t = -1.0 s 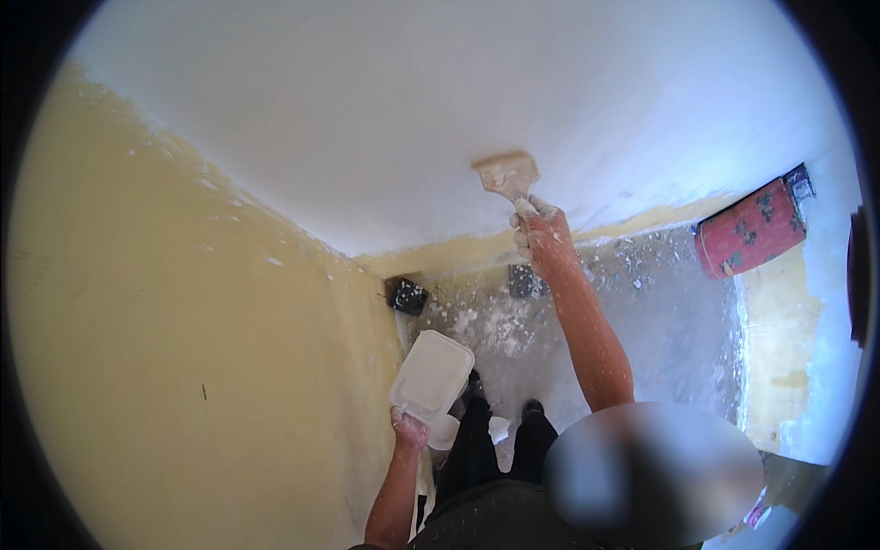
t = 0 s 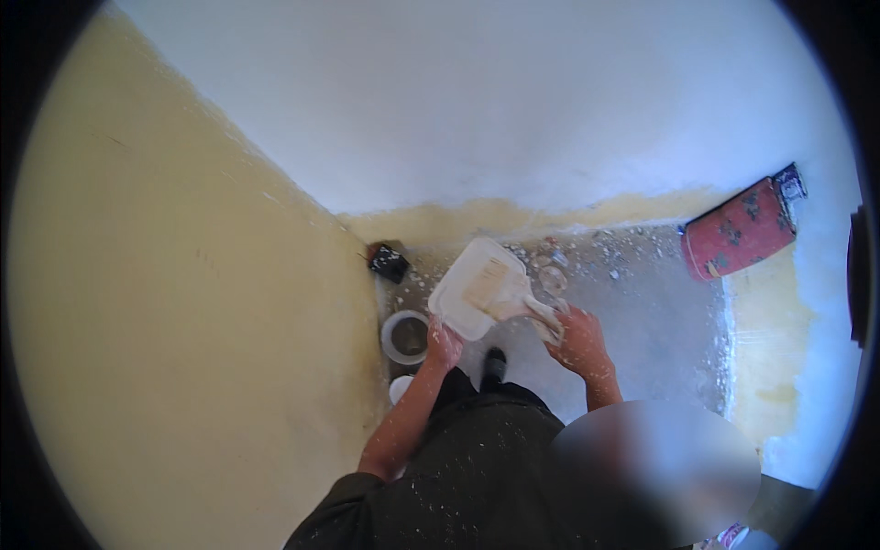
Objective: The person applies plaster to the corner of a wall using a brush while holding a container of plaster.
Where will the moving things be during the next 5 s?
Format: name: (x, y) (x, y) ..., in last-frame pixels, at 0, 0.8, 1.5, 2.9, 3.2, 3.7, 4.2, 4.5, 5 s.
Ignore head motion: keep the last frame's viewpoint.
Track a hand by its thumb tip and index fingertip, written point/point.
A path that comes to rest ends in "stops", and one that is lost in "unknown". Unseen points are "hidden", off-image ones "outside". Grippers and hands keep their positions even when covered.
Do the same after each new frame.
wide paint brush: (509, 296) (553, 288) (555, 308) (472, 209) (476, 180) (470, 126) (473, 199) (474, 218) (487, 154)
white rectangular plaster container: (477, 287) (528, 291) (527, 282) (414, 303) (406, 291) (408, 292) (398, 313) (397, 308) (403, 294)
left hand: (434, 307)/(449, 292) (489, 302)/(499, 286) (481, 292)/(499, 278) (384, 322)/(397, 308) (376, 313)/(389, 296) (381, 313)/(392, 296) (371, 332)/(379, 319) (369, 328)/(377, 315) (375, 318)/(383, 301)
right hand: (549, 334)/(548, 314) (581, 316)/(580, 308) (588, 320)/(588, 311) (478, 223)/(474, 226) (474, 185)/(474, 189) (476, 155)/(474, 152) (474, 220)/(472, 215) (475, 231)/(474, 232) (496, 167)/(493, 170)

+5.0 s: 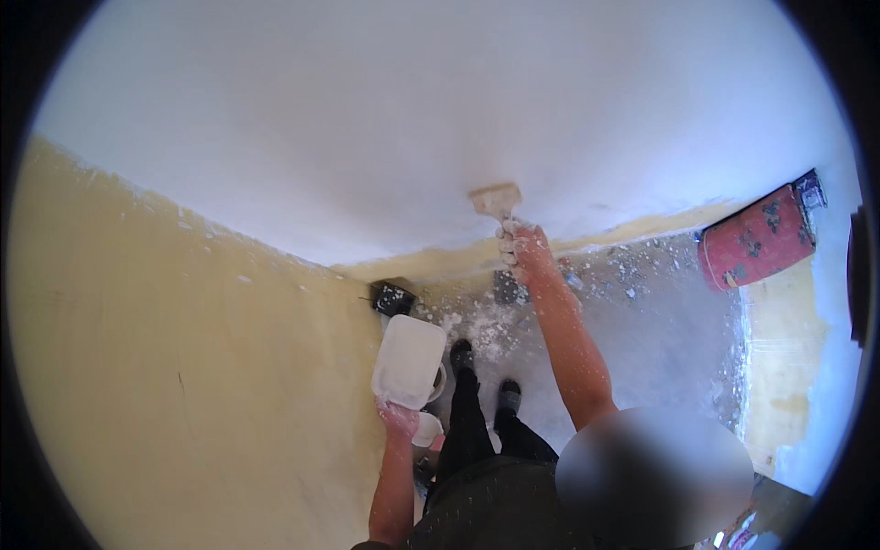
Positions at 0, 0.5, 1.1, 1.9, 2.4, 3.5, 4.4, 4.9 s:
wide paint brush: (498, 205) (551, 160) (550, 238) (553, 119) (530, 244) (535, 320) (678, 373) (770, 347)
white rectangular plaster container: (408, 362) (429, 375) (425, 342) (429, 323) (439, 375) (446, 381) (619, 324) (738, 313)
left hand: (379, 391)/(388, 368) (399, 403)/(408, 376) (393, 366)/(403, 342) (396, 354)/(404, 327) (413, 409)/(418, 381) (425, 406)/(437, 375) (575, 320)/(591, 308) (730, 297)/(729, 299)
right hand: (509, 223)/(505, 224) (556, 195)/(549, 192) (552, 252)/(551, 255) (560, 166)/(550, 159) (528, 252)/(524, 253) (558, 333)/(552, 330) (671, 392)/(668, 386) (764, 367)/(759, 360)

